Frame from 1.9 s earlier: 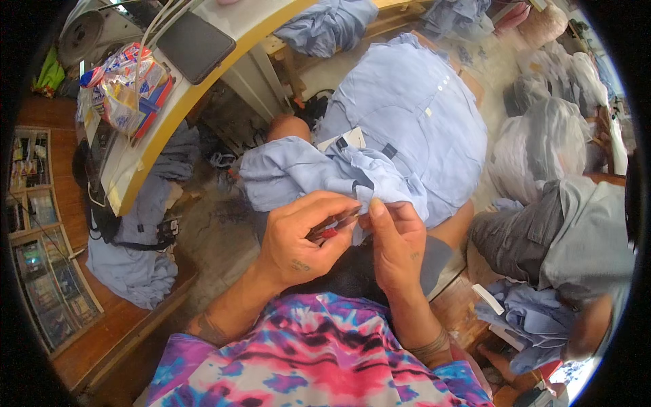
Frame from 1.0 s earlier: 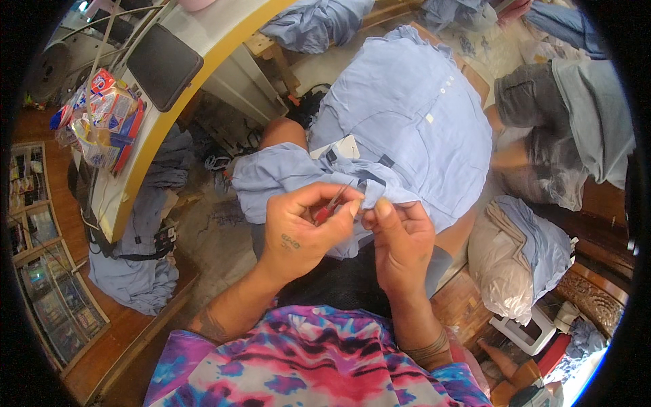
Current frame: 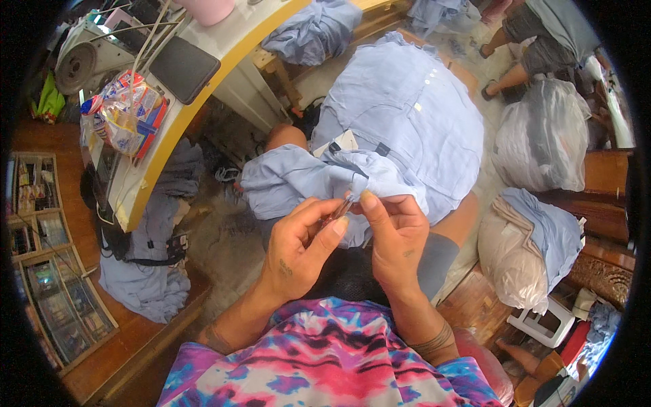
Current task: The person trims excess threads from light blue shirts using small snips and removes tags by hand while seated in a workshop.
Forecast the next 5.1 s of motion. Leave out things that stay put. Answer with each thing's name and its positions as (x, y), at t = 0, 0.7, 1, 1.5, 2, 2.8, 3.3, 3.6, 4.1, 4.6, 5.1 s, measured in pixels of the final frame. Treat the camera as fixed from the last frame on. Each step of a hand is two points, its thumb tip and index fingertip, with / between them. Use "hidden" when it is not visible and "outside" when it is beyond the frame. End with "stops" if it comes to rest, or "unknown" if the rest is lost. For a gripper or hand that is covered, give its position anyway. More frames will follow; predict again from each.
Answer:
small red metal thread snips: (339, 211) (334, 212) (304, 219) (333, 203) (336, 211) (335, 229) (337, 258) (350, 238) (351, 240) (341, 237) (347, 238)
light blue shirt with hang tags: (317, 179) (319, 184) (316, 180) (322, 183) (331, 183) (335, 183) stops
left hand: (342, 225)/(346, 210) (332, 224)/(337, 212) (332, 218)/(334, 208) (351, 211)/(353, 226) (360, 215)/(359, 215) (368, 229)/(368, 215) (367, 245)/(374, 216) (356, 245)/(363, 217) (357, 244)/(365, 222) (352, 239)/(360, 219) (361, 238)/(365, 220)
right hand: (367, 199)/(369, 192) (364, 205)/(365, 202) (370, 207)/(372, 201) (384, 204)/(382, 205) (393, 212)/(386, 209) (393, 227)/(417, 223) (396, 231)/(419, 232) (390, 234)/(416, 234) (385, 234)/(408, 235) (385, 230)/(407, 230) (385, 234)/(406, 223)

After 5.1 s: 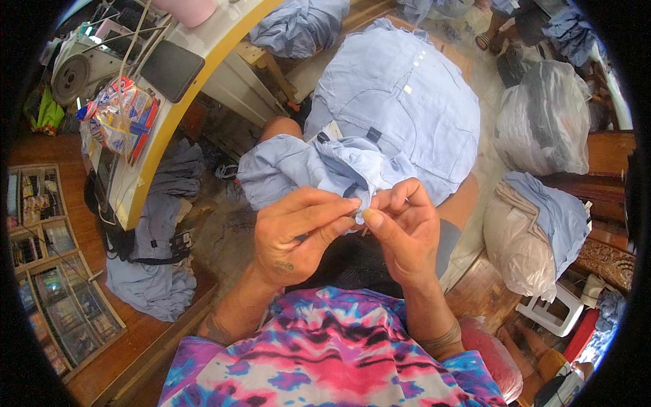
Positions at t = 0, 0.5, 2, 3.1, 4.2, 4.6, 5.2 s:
small red metal thread snips: (334, 222) (326, 221) (313, 230) (337, 242) (331, 242) (329, 240) (327, 238)
light blue shirt with hang tags: (321, 169) (319, 168) (324, 176) (311, 181) (305, 181) stops
left hand: (348, 222)/(351, 202) (346, 224)/(350, 200) (344, 221)/(344, 219) (327, 227)/(359, 239) (319, 226)/(351, 235) (316, 223)/(350, 229) (314, 221)/(348, 228)
right hand: (372, 216)/(395, 204) (373, 216)/(396, 209) (368, 211)/(352, 208) (367, 198)/(359, 201) (356, 197)/(351, 202) (357, 194)/(350, 201) (355, 193)/(346, 200)

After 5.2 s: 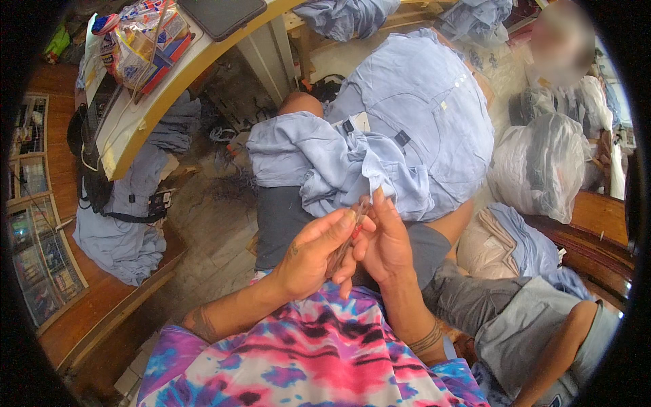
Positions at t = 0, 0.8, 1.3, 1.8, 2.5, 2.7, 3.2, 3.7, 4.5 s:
small red metal thread snips: (350, 233) (312, 198) (370, 202) (378, 190) (377, 188) (377, 190) (378, 194) (373, 200) (368, 204)
light blue shirt with hang tags: (332, 165) (330, 156) (329, 154) (334, 151) (334, 153) (333, 154) stops
left hand: (342, 213)/(372, 227) (304, 178)/(333, 191) (356, 193)/(384, 215) (366, 185)/(389, 208) (364, 185)/(389, 206) (364, 187)/(389, 208) (365, 189)/(390, 213) (359, 189)/(386, 213) (352, 189)/(384, 211)
right hand: (383, 192)/(370, 196) (376, 194)/(374, 183) (394, 180)/(387, 171) (398, 174)/(390, 166) (392, 175)/(389, 165) (394, 175)/(388, 167) (400, 177)/(389, 171) (395, 178)/(386, 171) (390, 180)/(383, 173)

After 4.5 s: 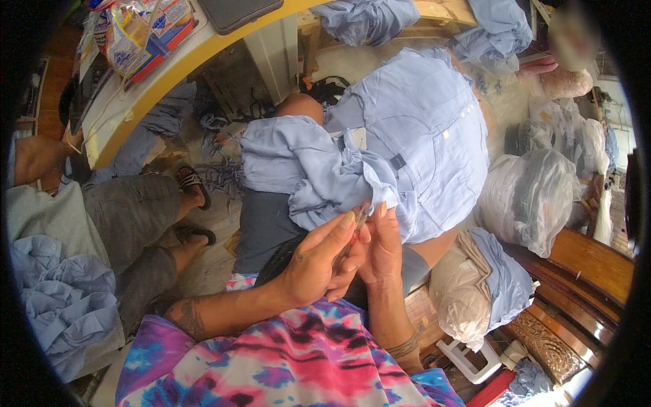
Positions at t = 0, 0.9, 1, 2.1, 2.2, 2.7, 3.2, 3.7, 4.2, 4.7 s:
small red metal thread snips: (354, 230) (341, 229) (340, 230) hidden hidden (411, 212) (395, 235) (382, 233) (381, 231) (385, 216)
light blue shirt with hang tags: (322, 173) (321, 171) (321, 171) (535, 123) (487, 132) (477, 169) (495, 179) (489, 171) (490, 175) (480, 180)
left hand: (340, 213)/(369, 238) (331, 205)/(360, 206) (332, 205)/(360, 204) (508, 166)/(514, 176) (430, 181)/(443, 188) (415, 205)/(424, 205) (406, 216)/(415, 211) (395, 213)/(403, 208) (392, 211)/(398, 208) (399, 195)/(404, 198)
right hand: (379, 205)/(373, 196) (360, 212)/(368, 190) (360, 212)/(368, 188) (501, 186)/(488, 163) (441, 195)/(432, 185) (433, 212)/(414, 201) (412, 216)/(406, 212) (405, 216)/(398, 206) (399, 219)/(390, 208) (393, 231)/(387, 213)

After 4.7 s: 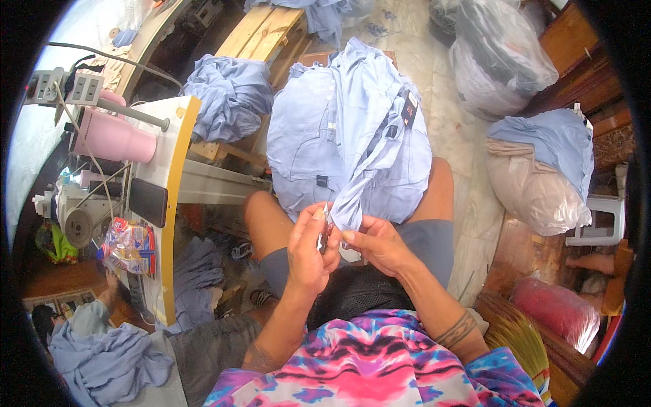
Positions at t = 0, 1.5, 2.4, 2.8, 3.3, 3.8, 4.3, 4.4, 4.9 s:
small red metal thread snips: (323, 232) (327, 230) (326, 230) (317, 209) (333, 202) (331, 209) (328, 223) (327, 224) (335, 223)
light blue shirt with hang tags: (370, 127) (379, 119) (378, 123) (375, 134) (379, 125) (358, 104) (371, 132) stops
left hand: (314, 212)/(330, 206) (318, 207)/(335, 198) (320, 209)/(335, 203) (317, 189)/(330, 191) (329, 197)/(340, 190) (325, 196)/(339, 190) (320, 203)/(336, 195) (321, 203)/(336, 196) (327, 200)/(340, 199)
right hand: (346, 233)/(337, 224) (348, 199)/(337, 202) (343, 211)/(334, 212) (342, 229)/(342, 233) (386, 162)/(387, 175) (320, 137)/(333, 145) (356, 196)/(334, 204) (352, 197)/(334, 202) (349, 205)/(348, 196)

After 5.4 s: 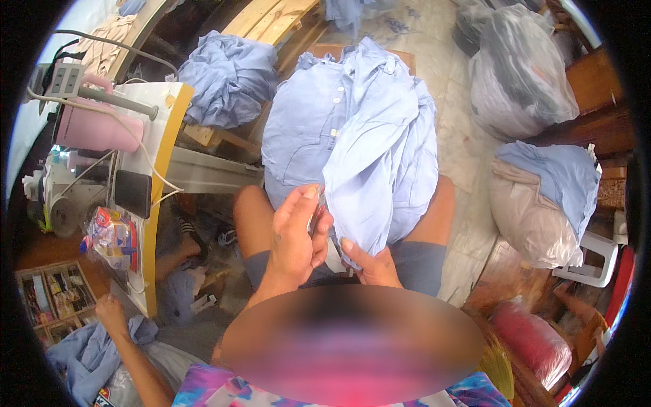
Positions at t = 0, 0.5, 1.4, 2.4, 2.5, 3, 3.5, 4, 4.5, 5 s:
small red metal thread snips: (316, 214) (312, 206) (337, 233) (329, 233) (329, 236) (310, 239) (306, 231) (312, 238) (317, 238) (275, 235)
light blue shirt with hang tags: (378, 153) (371, 155) (368, 150) (369, 166) (374, 163) (343, 165) stops
left hand: (311, 193)/(326, 195) (304, 190)/(316, 195) (321, 216)/(343, 202) (322, 218)/(332, 222) (316, 221)/(331, 217) (291, 227)/(312, 206) (291, 220)/(311, 212) (307, 222)/(312, 224) (311, 222)/(312, 229) (272, 224)/(281, 220)
right hand: (347, 241)/(349, 223) (350, 254)/(354, 236) (343, 208)/(349, 206) (355, 231)/(377, 202) (359, 236)/(373, 215) (340, 233)/(337, 201) (321, 223)/(313, 212) (328, 228)/(318, 219) (335, 234)/(329, 231) (355, 249)/(350, 246)

